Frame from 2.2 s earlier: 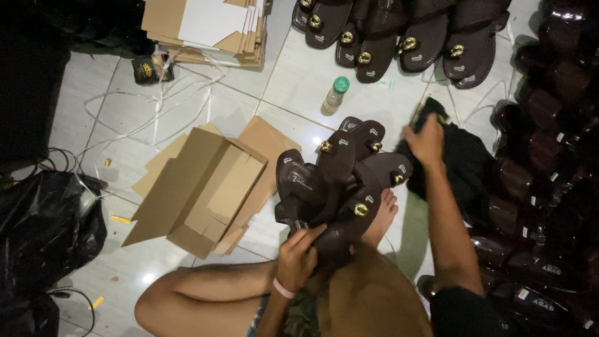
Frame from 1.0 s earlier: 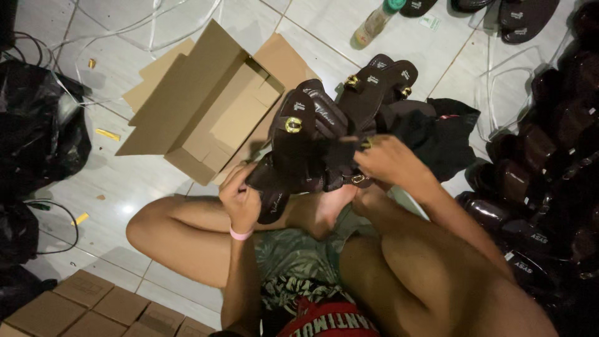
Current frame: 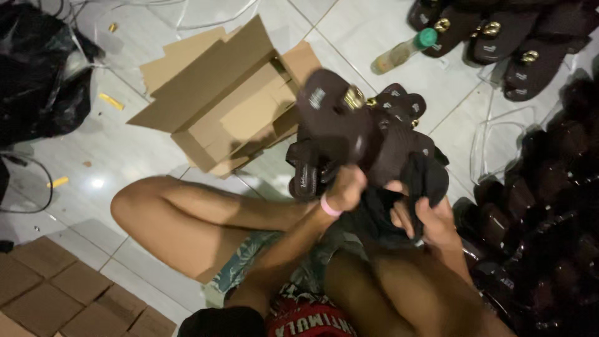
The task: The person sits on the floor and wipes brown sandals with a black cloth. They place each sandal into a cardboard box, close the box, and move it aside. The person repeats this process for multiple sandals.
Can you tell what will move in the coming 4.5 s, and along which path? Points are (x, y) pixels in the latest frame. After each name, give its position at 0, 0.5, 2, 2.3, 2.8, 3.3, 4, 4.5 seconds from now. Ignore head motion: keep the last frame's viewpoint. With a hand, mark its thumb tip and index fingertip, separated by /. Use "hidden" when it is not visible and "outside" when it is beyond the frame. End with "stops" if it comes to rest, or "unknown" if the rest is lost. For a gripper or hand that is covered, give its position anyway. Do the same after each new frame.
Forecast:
black cloth: (402, 201) (396, 188) (389, 175) (379, 181) (384, 187) (381, 179) (396, 185) (394, 180)
brown sandal with gold buckle: (354, 129) (332, 101) (352, 106) (365, 110) (372, 120) (357, 117) (348, 109) (344, 113)
left hand: (356, 168)/(370, 140) (285, 112)/(357, 104) (309, 118)/(356, 95) (315, 125)/(363, 109) (316, 132)/(360, 117) (316, 115)/(355, 108) (310, 105)/(361, 110) (304, 114)/(357, 114)
right hand: (425, 199)/(397, 186) (387, 196)/(418, 207) (359, 195)/(379, 193) (355, 188)/(380, 186) (369, 197)/(403, 198) (371, 203)/(377, 194) (398, 223)/(392, 205) (397, 220)/(398, 205)

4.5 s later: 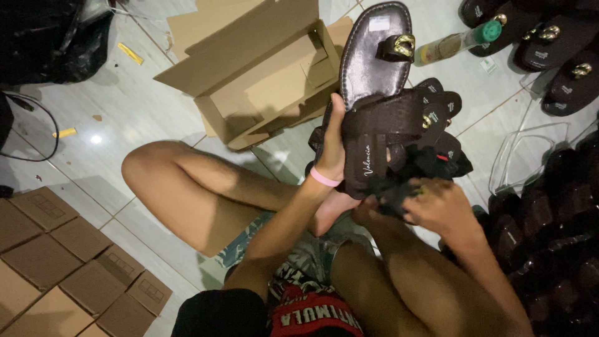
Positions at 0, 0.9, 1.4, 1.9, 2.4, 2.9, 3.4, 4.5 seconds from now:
black cloth: (412, 178) (401, 199) (409, 196) (412, 173) (459, 207) (449, 226) stops
brown sandal with gold buckle: (377, 101) (398, 135) (388, 132) (395, 156) (310, 169) (367, 139) (379, 138) (478, 116)
brown sandal with gold buckle: (403, 143) (403, 143) (403, 143) (403, 143) (403, 143) (403, 143) (410, 153) (373, 164)
left hand: (333, 97)/(388, 104) (382, 170)/(396, 145) (377, 166)/(388, 149) (388, 181)/(392, 152) (291, 165)/(286, 141) (359, 168)/(341, 104) (365, 168)/(359, 117) (335, 205)/(347, 157)
right hand: (405, 218)/(410, 203) (397, 179)/(402, 168) (385, 188)/(393, 174) (411, 193)/(425, 184) (482, 210)/(503, 201) (400, 186)/(430, 141) (392, 178)/(427, 148) (421, 159)/(417, 145)

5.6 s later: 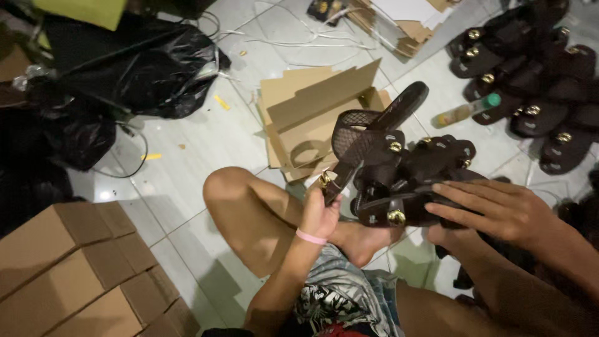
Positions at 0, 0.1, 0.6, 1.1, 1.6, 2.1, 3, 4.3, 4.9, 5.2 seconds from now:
brown sandal with gold buckle: (421, 204) (421, 202) (427, 202) (431, 206) (419, 194) (407, 166) (404, 147) (364, 132) (346, 127) (343, 128)
brown sandal with gold buckle: (367, 136) (363, 134) (343, 128) (336, 127) (337, 128) (332, 123) (332, 123) (332, 123) hidden hidden
left hand: (321, 182)/(327, 173) (322, 179)/(329, 171) (296, 151)/(301, 141) (313, 156)/(313, 135) (314, 148)/(318, 145) (359, 197)/(369, 160) (348, 200)/(361, 178) (317, 163)/(325, 136) (313, 167)/(309, 146) (306, 153)/(309, 144)
right hand: (462, 219)/(426, 203) (467, 220)/(429, 201) (476, 222)/(435, 205) (466, 225)/(439, 207) (460, 200)/(421, 185) (421, 162)/(405, 160) (430, 130)/(420, 109) (378, 160)/(353, 128) (378, 126)/(378, 105) (370, 128)/(367, 118)

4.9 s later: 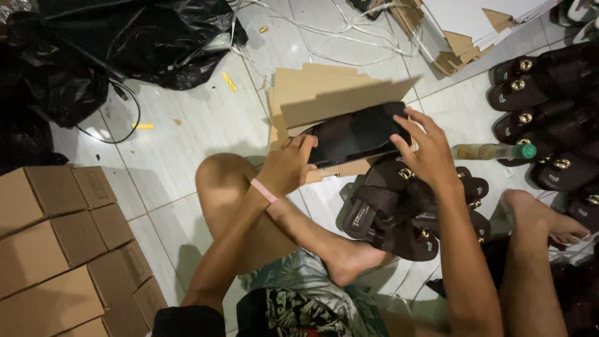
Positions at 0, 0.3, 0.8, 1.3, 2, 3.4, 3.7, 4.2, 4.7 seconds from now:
cardboard shoe box: (348, 131) (348, 131) (346, 127) (342, 120) (341, 121) (342, 120) (342, 120) (344, 127) (341, 118)
brown sandal with gold buckle: (358, 134) (354, 131) (341, 128) (341, 128) (341, 128) hidden hidden hidden hidden
left hand: (313, 168)/(313, 145) (309, 149)/(314, 140) (291, 157)/(288, 132) (284, 137)/(281, 122) (298, 145)/(287, 109) (326, 145)/(330, 126) (319, 145)/(326, 132) (315, 157)/(328, 143) (324, 146)/(333, 137)
right hand: (391, 141)/(397, 118) (383, 138)/(382, 126) (398, 137)/(394, 124) (394, 143)/(395, 107) (374, 140)/(389, 106) (363, 145)/(351, 122) (368, 149)/(355, 128) (381, 154)/(363, 144) (363, 142)/(359, 116)

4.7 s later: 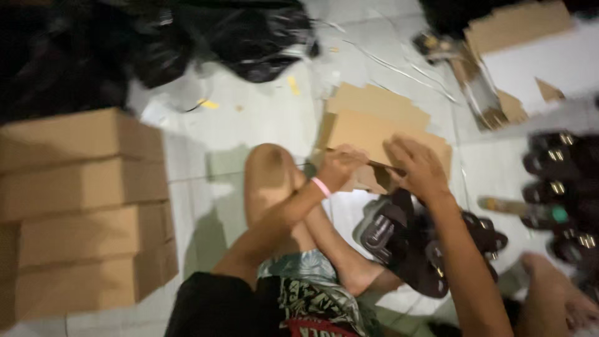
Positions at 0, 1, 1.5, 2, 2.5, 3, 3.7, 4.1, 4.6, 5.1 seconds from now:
cardboard shoe box: (379, 142) (67, 106) (95, 128) stops
cardboard shoe box: (370, 176) (370, 176) (370, 176) (383, 165) (402, 158) (387, 170) (388, 166) (380, 165) stops
brown sandal with gold buckle: (388, 225) (388, 225) (406, 216) (409, 232) (404, 210) (393, 210) stops
left hand: (356, 164)/(365, 158) (42, 102)/(56, 142) (277, 151)/(285, 139) (334, 163)/(350, 168) (333, 186)/(349, 177) (341, 167)/(333, 134) (339, 160)/(348, 157) (339, 161)/(354, 157) (351, 165)/(353, 142) (350, 159)/(345, 143)
right hand: (392, 171)/(394, 146) (324, 178)/(320, 147) (385, 212)/(398, 182) (391, 220)/(416, 201) (393, 219)/(419, 199) (379, 180)/(390, 180) (410, 187)/(417, 179) (401, 194)/(408, 178) (436, 186)/(419, 182) (404, 174)/(428, 160)

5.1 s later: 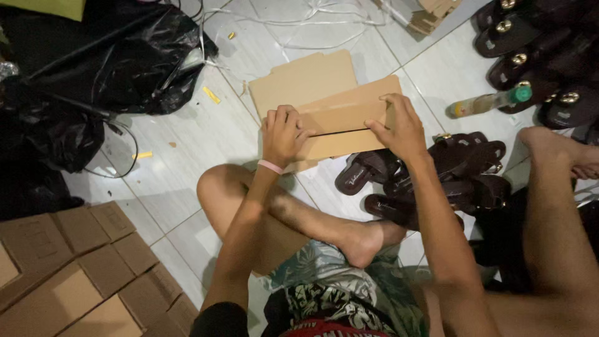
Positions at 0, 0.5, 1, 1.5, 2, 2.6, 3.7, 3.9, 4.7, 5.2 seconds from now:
cardboard shoe box: (342, 126) (310, 130) (311, 123) (311, 118) (325, 122) (332, 123) stops
brown sandal with gold buckle: (365, 170) (365, 170) (365, 170) (386, 149) (413, 207) (406, 235) (425, 194) (427, 182) (379, 169) (415, 202)
brown sandal with gold buckle: (440, 164) (440, 164) (440, 164) (440, 164) (470, 155) (403, 177) (335, 128) (335, 130) stops
left hand: (313, 134)/(299, 121) (256, 110)/(255, 93) (241, 104)/(242, 95) (241, 106)/(245, 100) (268, 116)/(253, 100) (328, 183)/(353, 172) (312, 146)/(317, 120) (318, 151)/(324, 128) (353, 187)/(363, 191) (356, 208)/(358, 178)
right hand: (369, 123)/(385, 97) (357, 157)/(362, 137) (361, 179)/(386, 169) (398, 157)/(418, 133) (431, 202)/(434, 188) (401, 220)/(378, 206) (459, 180)/(460, 177) (452, 180)/(453, 171) (432, 186)/(458, 156) (478, 169)/(472, 153)

